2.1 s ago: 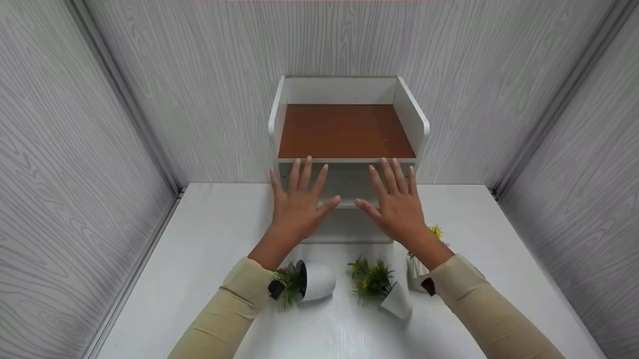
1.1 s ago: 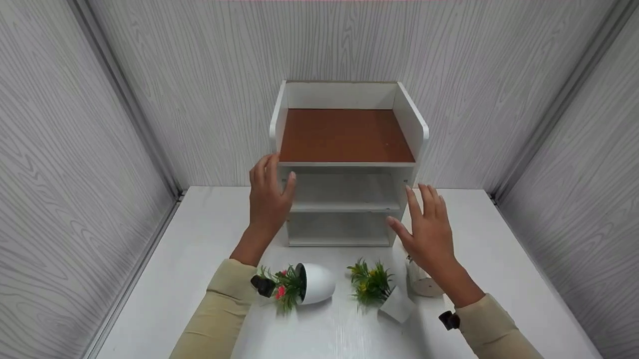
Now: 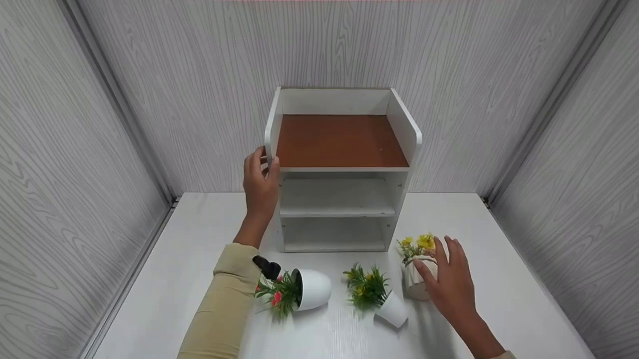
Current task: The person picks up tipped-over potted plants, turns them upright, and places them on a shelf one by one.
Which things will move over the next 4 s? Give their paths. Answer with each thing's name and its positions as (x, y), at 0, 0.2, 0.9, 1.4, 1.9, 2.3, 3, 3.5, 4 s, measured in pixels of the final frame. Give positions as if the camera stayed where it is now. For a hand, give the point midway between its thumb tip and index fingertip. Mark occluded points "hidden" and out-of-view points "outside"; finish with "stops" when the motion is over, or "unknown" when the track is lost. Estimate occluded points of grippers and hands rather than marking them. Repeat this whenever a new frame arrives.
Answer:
ribbed white pot with yellow and pink flowers: (418, 267) (418, 267) (421, 267) (421, 267) (420, 266) (421, 267) (425, 270) (431, 278) (430, 275)
right hand: (421, 245) (425, 252) (425, 262) (423, 264) (424, 265) (424, 267) (426, 276) (430, 286) (429, 282)

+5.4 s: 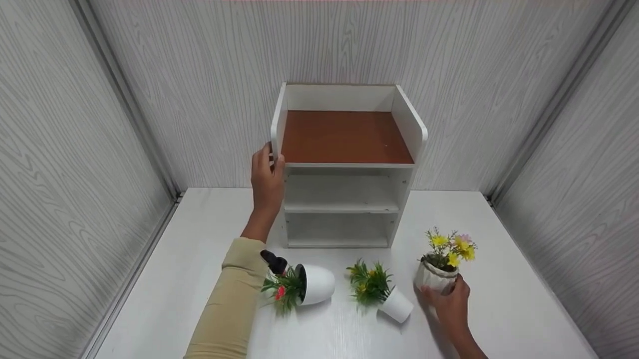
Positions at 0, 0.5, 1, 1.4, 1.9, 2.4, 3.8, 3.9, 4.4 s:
ribbed white pot with yellow and pink flowers: hidden (438, 273) (438, 276) (439, 277) (439, 276) (439, 276) (429, 225) (427, 220) (412, 186)

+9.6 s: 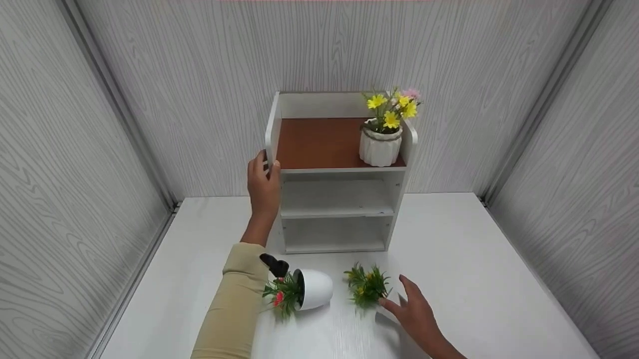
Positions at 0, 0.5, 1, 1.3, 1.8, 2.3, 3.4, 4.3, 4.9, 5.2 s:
small white pot with leafy yellow-orange flowers: (379, 296) (381, 296) (381, 295) (381, 289) (380, 279) (387, 277) (388, 277) (392, 279) (390, 276) (386, 268)
right hand: (385, 281) (385, 293) (385, 295) (386, 289) (385, 278) (391, 280) (387, 280) (390, 280) (388, 274) (385, 267)

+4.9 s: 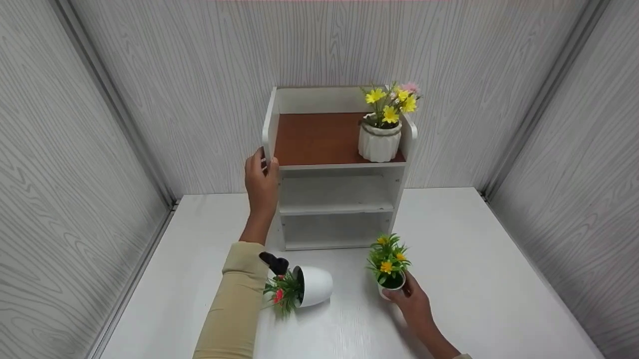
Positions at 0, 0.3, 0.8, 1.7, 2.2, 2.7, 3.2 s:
small white pot with leafy yellow-orange flowers: (389, 272) (386, 264) (373, 240) (354, 175) (343, 142) (335, 128) (338, 126)
right hand: (388, 270) (385, 263) (370, 240) (352, 178) (341, 146) (331, 131) (336, 128)

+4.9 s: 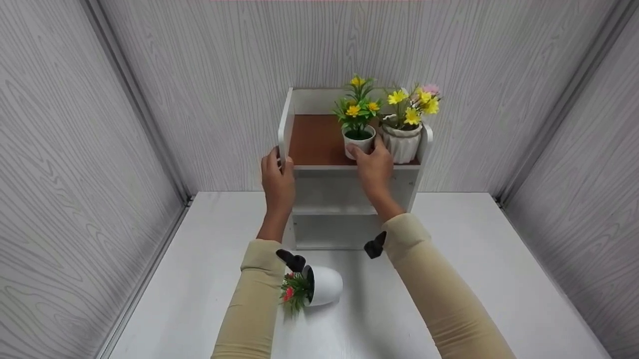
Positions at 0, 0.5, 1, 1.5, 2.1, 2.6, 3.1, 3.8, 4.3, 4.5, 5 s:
round white pot with red flowers: (310, 286) (310, 286) (310, 286) (310, 286) (310, 285) (313, 279) (316, 277) (338, 274) stops
right hand: (356, 133) (360, 150) (352, 199) (331, 249) (317, 276) (319, 274) (327, 272) (343, 273) stops

